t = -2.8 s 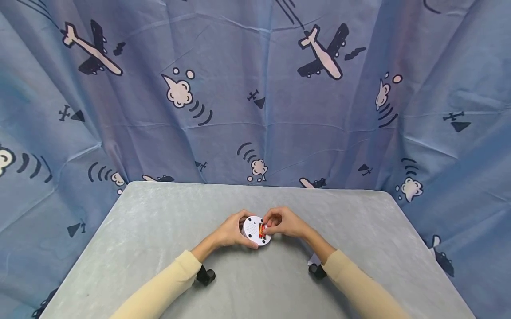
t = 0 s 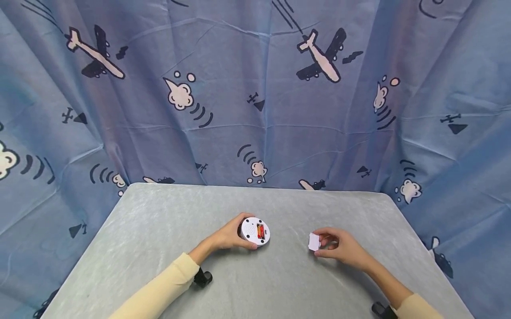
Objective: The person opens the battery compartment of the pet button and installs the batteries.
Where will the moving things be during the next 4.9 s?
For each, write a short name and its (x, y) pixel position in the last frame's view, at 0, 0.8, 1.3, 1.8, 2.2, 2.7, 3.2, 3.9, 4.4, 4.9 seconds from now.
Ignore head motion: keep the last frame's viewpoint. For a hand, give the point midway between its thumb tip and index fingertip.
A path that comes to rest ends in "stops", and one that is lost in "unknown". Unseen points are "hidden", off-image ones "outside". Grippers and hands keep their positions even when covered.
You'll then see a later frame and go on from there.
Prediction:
white battery cover: (314, 242) (276, 225) (268, 226) (263, 230) stops
right hand: (322, 242) (285, 227) (278, 227) (272, 230) (269, 231) (271, 231) (271, 230) (273, 231) (273, 228) (272, 227)

